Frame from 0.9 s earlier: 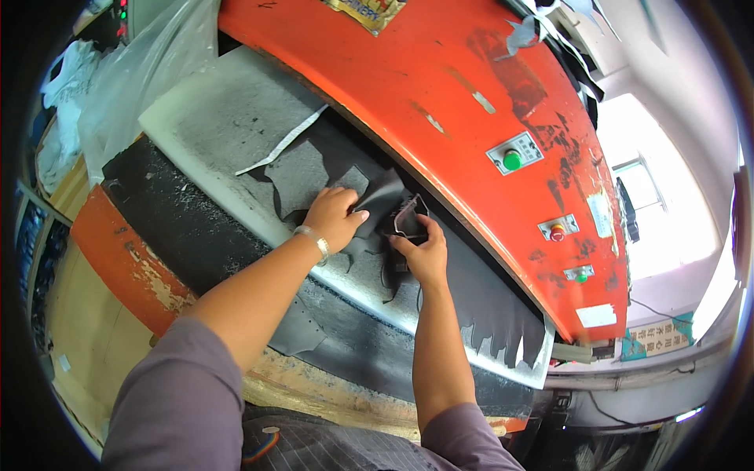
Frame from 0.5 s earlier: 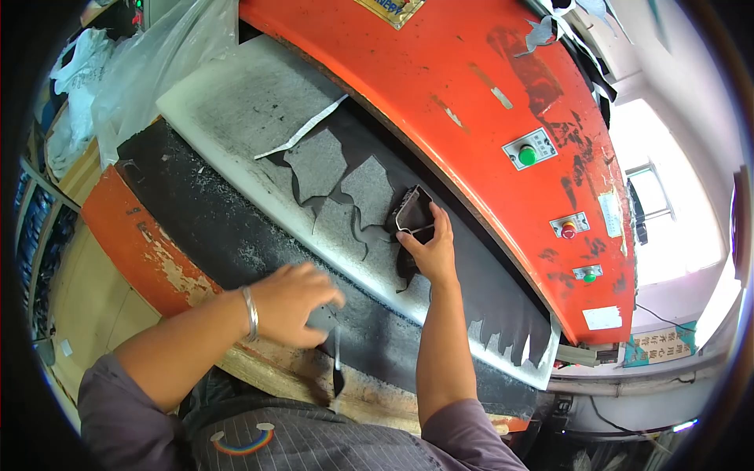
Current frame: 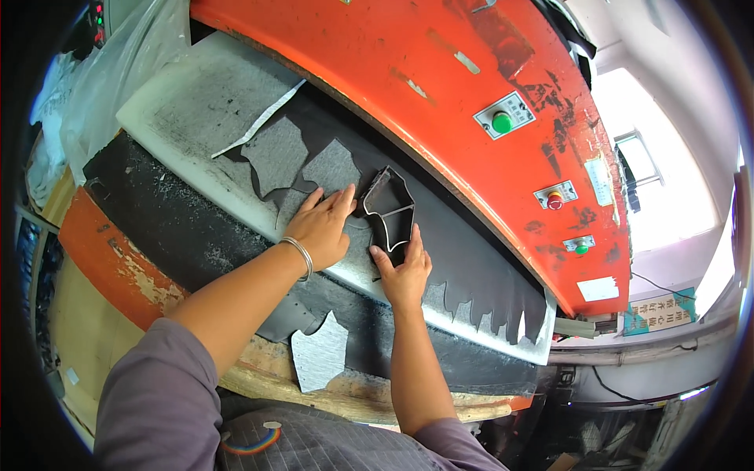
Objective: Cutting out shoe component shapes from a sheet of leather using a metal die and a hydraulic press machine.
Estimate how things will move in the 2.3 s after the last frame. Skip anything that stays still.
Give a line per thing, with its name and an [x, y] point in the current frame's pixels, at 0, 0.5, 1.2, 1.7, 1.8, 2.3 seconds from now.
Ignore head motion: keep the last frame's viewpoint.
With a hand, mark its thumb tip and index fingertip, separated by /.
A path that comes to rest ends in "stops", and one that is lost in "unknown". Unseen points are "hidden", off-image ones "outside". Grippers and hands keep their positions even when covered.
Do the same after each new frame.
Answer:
metal cutting die: [388, 210] [390, 211] hidden hidden hidden [417, 168]
cut leather piece with pale grey backing: [319, 353] [319, 353] [319, 353] [358, 287] stops
left hand: [337, 232]/[346, 185] [339, 235]/[349, 190] [527, 175]/[500, 186] [374, 323]/[355, 326] [372, 322]/[355, 323] [379, 316]/[365, 321]
right hand: [371, 252]/[415, 231] [370, 255]/[415, 230] [607, 257]/[611, 271] [376, 372]/[384, 335] [362, 371]/[370, 339] [394, 315]/[397, 284]

